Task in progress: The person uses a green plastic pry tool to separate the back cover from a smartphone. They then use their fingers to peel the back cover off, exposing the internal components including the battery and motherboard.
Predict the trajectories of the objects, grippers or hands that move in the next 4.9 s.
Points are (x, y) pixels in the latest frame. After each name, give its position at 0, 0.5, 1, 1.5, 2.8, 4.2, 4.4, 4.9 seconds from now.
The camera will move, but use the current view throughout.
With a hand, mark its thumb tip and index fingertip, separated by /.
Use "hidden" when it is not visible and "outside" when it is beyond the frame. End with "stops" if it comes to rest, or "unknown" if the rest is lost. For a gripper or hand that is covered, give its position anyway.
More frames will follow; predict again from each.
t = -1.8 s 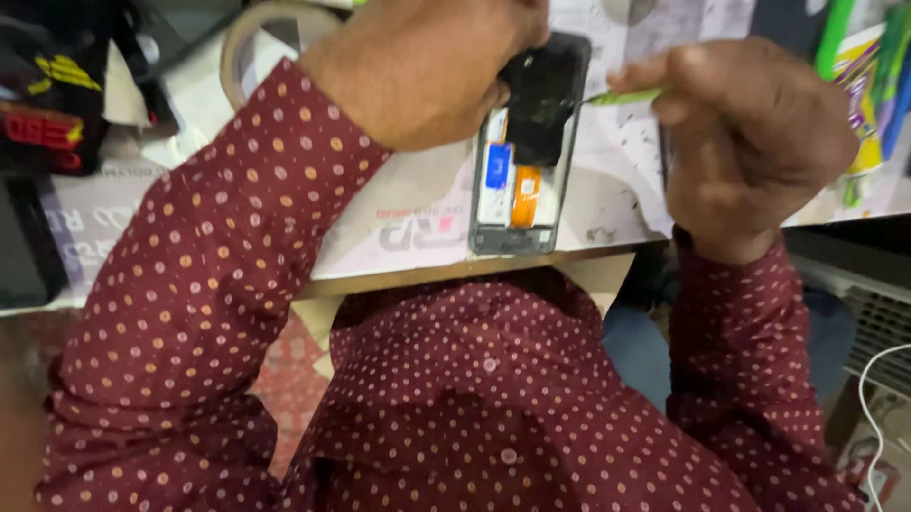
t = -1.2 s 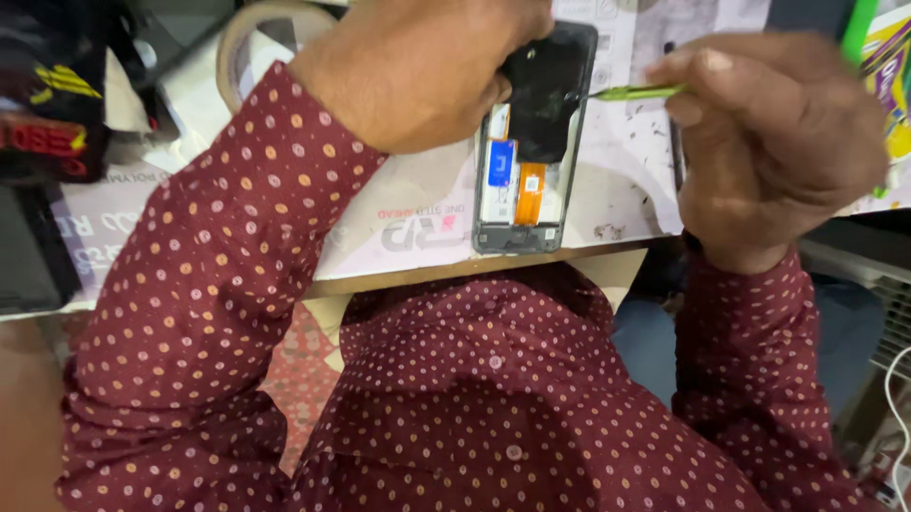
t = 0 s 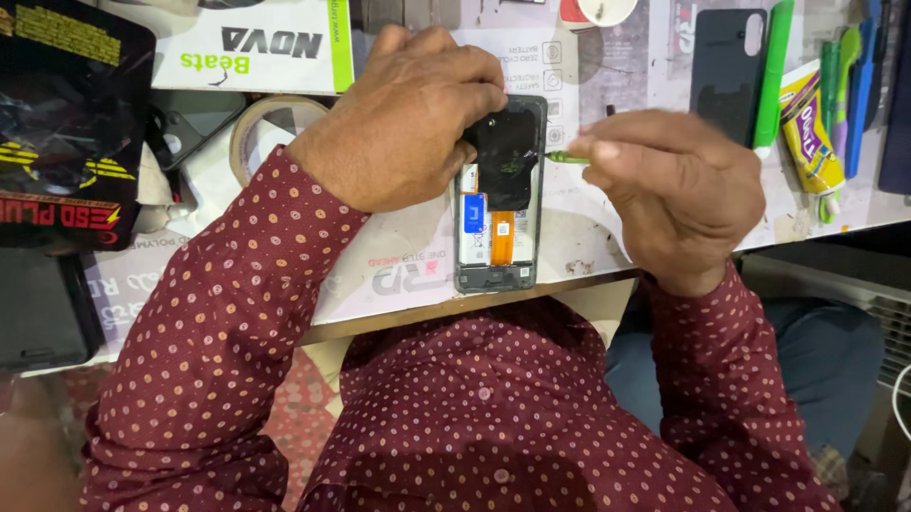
opened smartphone: (501, 193) (502, 194) (501, 194) (501, 192) (494, 189) (481, 171) stops
yellow-green metallic screwdriver: (581, 158) (593, 146) (590, 156) (592, 151) (600, 134) (806, 198) (791, 172) (768, 164)
left hand: (464, 148)/(497, 108) (466, 151)/(500, 104) (467, 149)/(498, 109) (463, 149)/(500, 107) (477, 137)/(510, 108) (440, 224)/(433, 163) (443, 248)/(428, 186) (457, 271)/(440, 175)
right hand: (587, 165)/(596, 147) (593, 151)/(607, 127) (595, 154)/(608, 134) (588, 155)/(609, 129) (594, 138)/(610, 101) (789, 227)/(820, 240) (777, 198)/(793, 211) (517, 94)/(528, 38)

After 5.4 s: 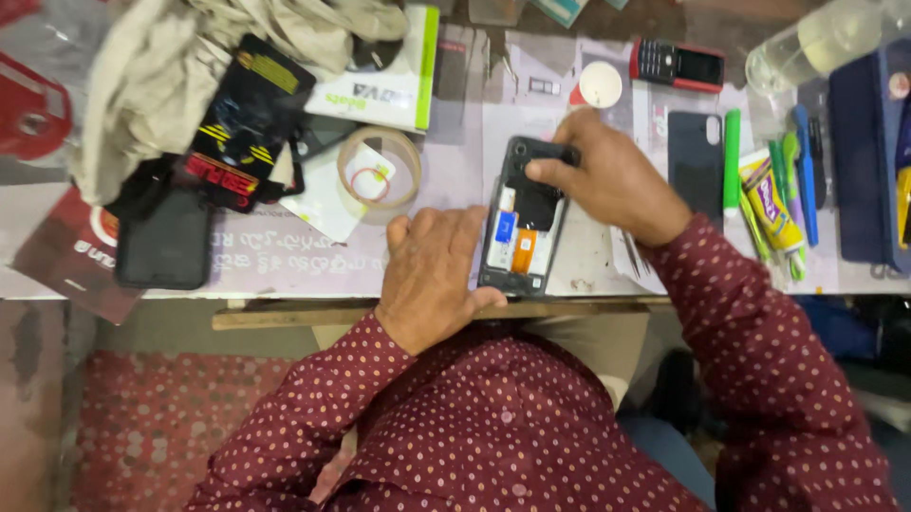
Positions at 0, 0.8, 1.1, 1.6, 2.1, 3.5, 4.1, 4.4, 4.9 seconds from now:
opened smartphone: (525, 216) (523, 227) (527, 223) (544, 213) (541, 256) (528, 295) (528, 299) (526, 298) (535, 305)
left hand: (502, 303)/(486, 206) (493, 240)/(501, 227) (501, 242)/(501, 228) (513, 218)/(509, 193) (518, 218)/(527, 159) (507, 264)/(508, 234) (507, 268)/(513, 237) (499, 268)/(509, 240) (505, 270)/(518, 244)
right hand: (534, 170)/(562, 146) (552, 204)/(557, 196) (556, 258)/(522, 235) (564, 234)/(543, 202) (585, 267)/(500, 256) (534, 330)/(510, 246) (535, 331)/(513, 249) (531, 331)/(516, 250) (538, 336)/(519, 258)

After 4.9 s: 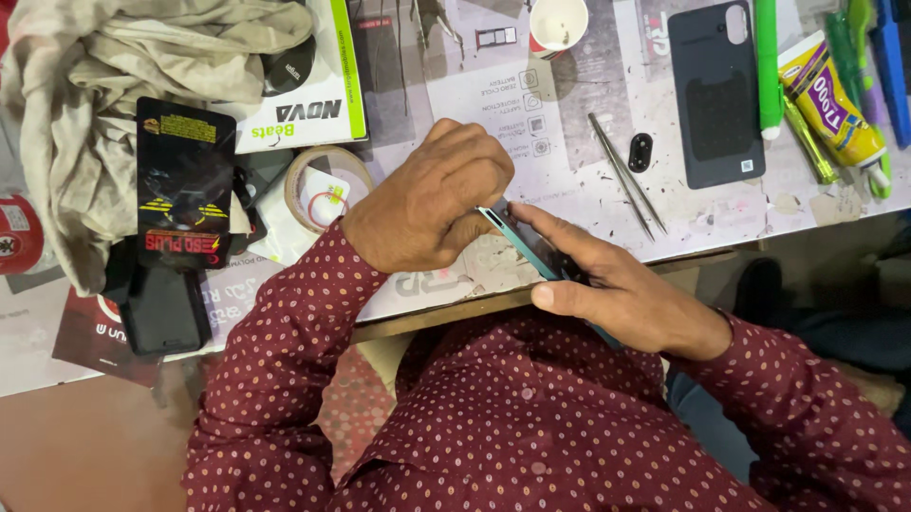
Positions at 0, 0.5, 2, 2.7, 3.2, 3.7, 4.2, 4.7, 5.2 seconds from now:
opened smartphone: (544, 259) (553, 253) (547, 246) (548, 240) (548, 235) (549, 236) (542, 235) (542, 239) (543, 244)
left hand: (495, 229)/(490, 202) (511, 231)/(494, 204) (520, 230)/(503, 213) (498, 207)/(502, 212) (509, 219)/(510, 224) (513, 221)/(512, 223) (510, 226)/(515, 226) stops
right hand: (542, 293)/(522, 211) (542, 318)/(534, 197) (549, 310)/(529, 205) (538, 302)/(525, 189) (530, 292)/(524, 183) (526, 287)/(526, 182) (518, 286)/(521, 183) (517, 284)/(520, 188) (518, 281)/(519, 190)

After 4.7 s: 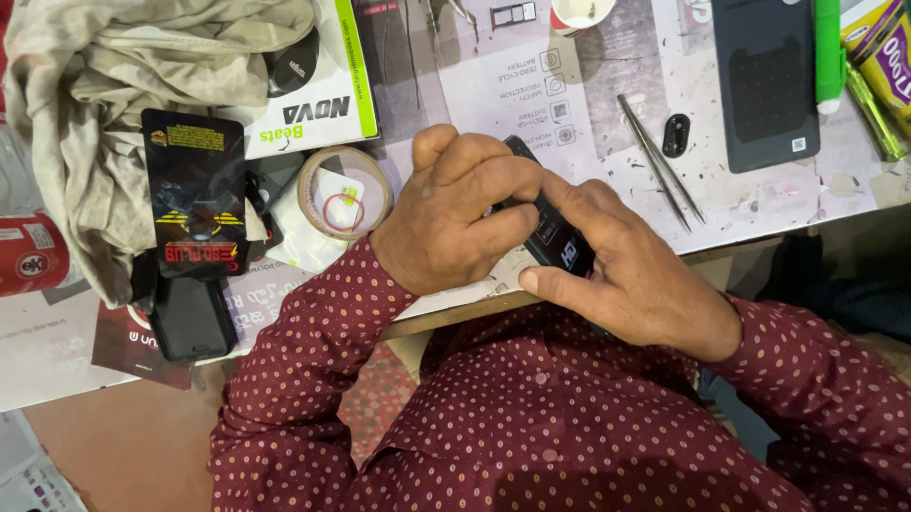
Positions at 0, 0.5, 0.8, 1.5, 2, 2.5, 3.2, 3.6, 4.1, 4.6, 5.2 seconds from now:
left hand: (521, 219)/(522, 221) (526, 223)/(522, 222) (522, 222)/(519, 223) (517, 230)/(507, 212) (537, 253)/(478, 198) (532, 240)/(483, 190) (528, 235)/(484, 195) (527, 238)/(481, 199) (528, 243)/(479, 196) (528, 241)/(477, 197) (528, 239)/(497, 201)
right hand: (528, 282)/(533, 174) (530, 277)/(532, 176) (529, 276)/(533, 176) (535, 284)/(527, 191) (538, 292)/(524, 194) (545, 298)/(529, 190) (556, 297)/(532, 201) (560, 296)/(531, 202) (557, 297)/(530, 205) (559, 293)/(530, 205) (557, 305)/(519, 206)

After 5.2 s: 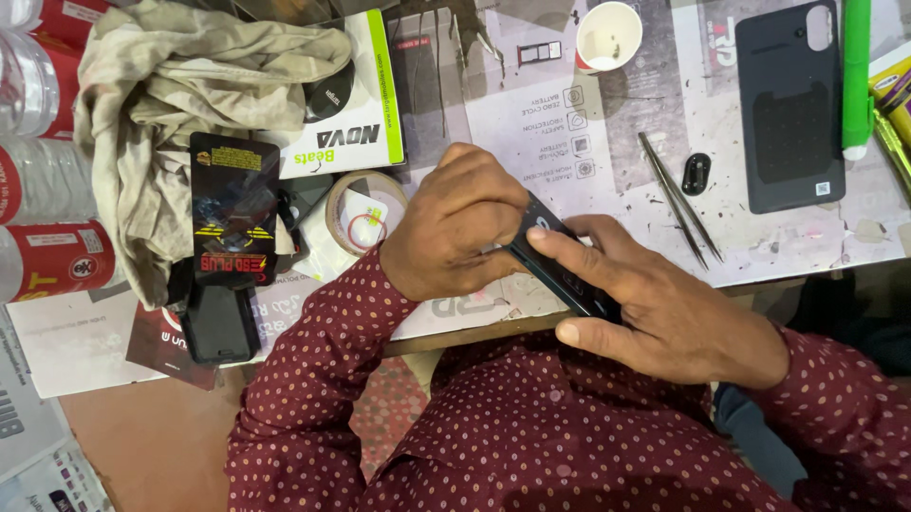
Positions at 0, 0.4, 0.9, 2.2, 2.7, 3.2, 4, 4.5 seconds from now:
opened smartphone: (568, 273) (572, 282) (573, 279) (564, 261) (570, 266) (558, 215) (534, 275) (562, 292)
left hand: (540, 269)/(511, 232) (545, 279)/(507, 243) (551, 287)/(505, 262) (485, 220)/(510, 167) (503, 234)/(506, 209) (452, 208)/(455, 187) (487, 247)/(461, 215) (501, 271)/(478, 256)
right hand: (566, 334)/(533, 235) (568, 340)/(531, 243) (564, 351)/(540, 261) (587, 215)/(522, 192) (586, 283)/(515, 265) (781, 226)/(584, 211) (508, 252)/(483, 171) (546, 327)/(517, 191)

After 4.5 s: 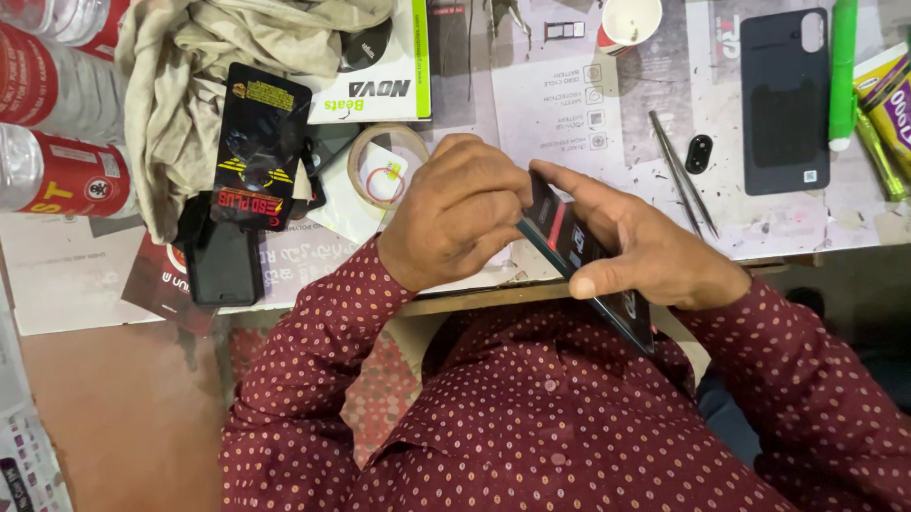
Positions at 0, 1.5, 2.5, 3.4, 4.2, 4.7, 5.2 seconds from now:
opened smartphone: (584, 259) (618, 262) (597, 246) (596, 257) (592, 266) (594, 268) (586, 269)
left hand: (527, 234)/(510, 212) (543, 217)/(539, 183) (532, 225)/(530, 214) (527, 222)/(543, 206) (540, 218)/(537, 204) (546, 232)/(544, 210) (563, 263)/(568, 256)
right hand: (568, 290)/(538, 170) (645, 243)/(526, 250) (567, 301)/(584, 156) (565, 297)/(577, 174) (564, 290)/(560, 187) (578, 234)/(553, 185) (563, 221)/(544, 168)

